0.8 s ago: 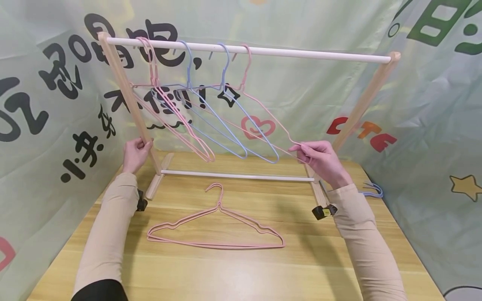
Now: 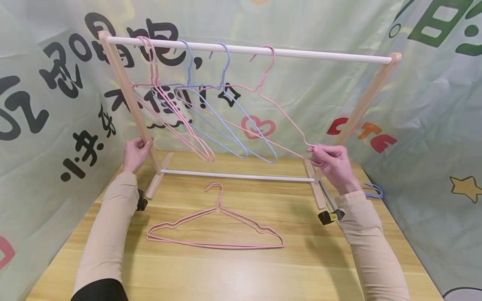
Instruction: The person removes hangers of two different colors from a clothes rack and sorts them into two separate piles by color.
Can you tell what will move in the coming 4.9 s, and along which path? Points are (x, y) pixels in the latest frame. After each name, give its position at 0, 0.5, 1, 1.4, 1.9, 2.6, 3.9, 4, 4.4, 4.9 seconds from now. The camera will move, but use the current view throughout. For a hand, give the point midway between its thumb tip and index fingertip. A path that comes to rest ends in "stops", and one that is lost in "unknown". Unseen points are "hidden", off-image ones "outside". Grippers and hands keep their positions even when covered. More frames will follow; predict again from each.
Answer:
pink wire hanger: (256, 110) (258, 110) (258, 109) (261, 106) (261, 105) (264, 110) (287, 103) (288, 103) (294, 102) (289, 121)
right hand: (316, 149) (322, 145) (324, 143) (325, 143) (324, 143) (323, 148) (347, 146) (345, 148) (341, 153) (337, 168)

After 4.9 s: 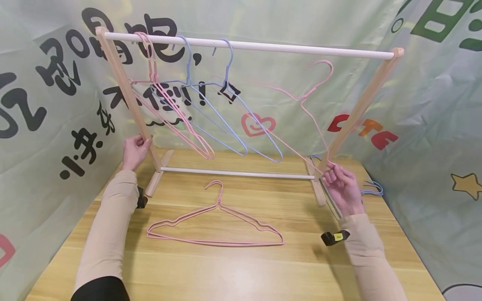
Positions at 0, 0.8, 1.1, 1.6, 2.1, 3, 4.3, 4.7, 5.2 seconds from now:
pink wire hanger: (290, 119) (254, 193) (229, 210) (223, 219) stops
blue wire hanger: (234, 108) (234, 108) (234, 108) (234, 108) (234, 108) (237, 107) (289, 99) (309, 97) (316, 97)
right hand: (337, 166) (315, 209) (295, 219) (282, 224) (285, 219) (276, 149) (318, 159) (328, 160) (331, 165)

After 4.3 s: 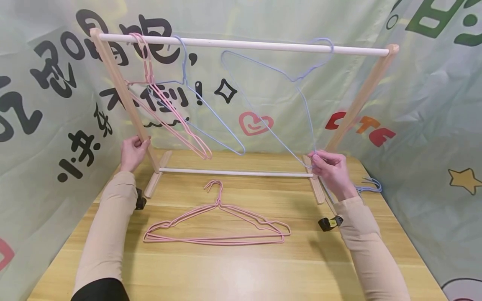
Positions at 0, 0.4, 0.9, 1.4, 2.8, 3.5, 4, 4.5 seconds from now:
blue wire hanger: (283, 98) (303, 95) (310, 95) (328, 131) (387, 166) (364, 190) (351, 199) (351, 199)
right hand: (316, 157) (325, 158) (329, 163) (354, 189) (392, 219) (382, 233) (370, 216) (274, 160)

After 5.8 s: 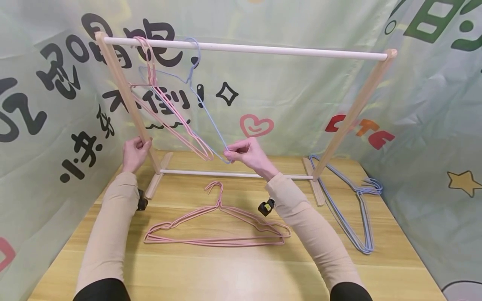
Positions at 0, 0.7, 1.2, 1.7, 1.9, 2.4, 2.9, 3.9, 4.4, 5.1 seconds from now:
blue wire hanger: (188, 101) (189, 99) (195, 102) (241, 134) (273, 136) (356, 134) (405, 142) (360, 183) (351, 197) (351, 200)
right hand: (228, 153) (224, 156) (232, 160) (275, 183) (299, 192) (339, 201) (359, 204) (375, 231) (375, 241) (313, 189)

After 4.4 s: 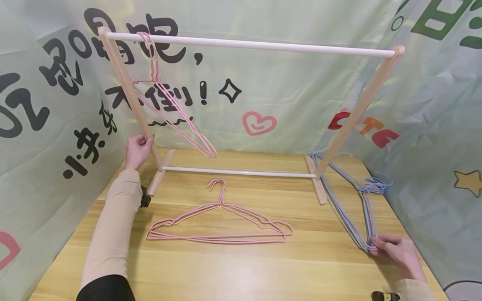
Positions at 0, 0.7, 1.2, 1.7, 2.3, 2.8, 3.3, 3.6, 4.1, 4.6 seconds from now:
pink wire hanger: (174, 103) (174, 103) (174, 103) (173, 103) (176, 104) (183, 101) (192, 108) (212, 124) (236, 164) (222, 217)
right hand: (377, 240) (316, 188) (221, 139) (199, 135) (207, 139) (212, 142) (225, 150) (244, 164) (275, 192) (276, 221)

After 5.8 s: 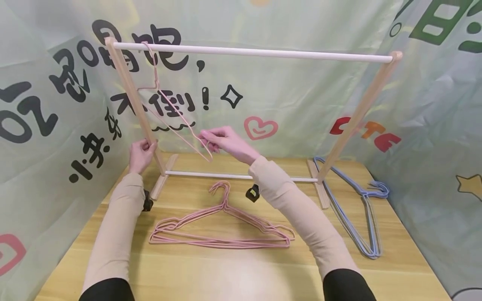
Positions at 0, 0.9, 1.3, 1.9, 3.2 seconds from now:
pink wire hanger: (170, 109) (169, 108) (171, 108) (170, 112) (226, 194)
right hand: (203, 137) (198, 146) (200, 147) (204, 153) (279, 219)

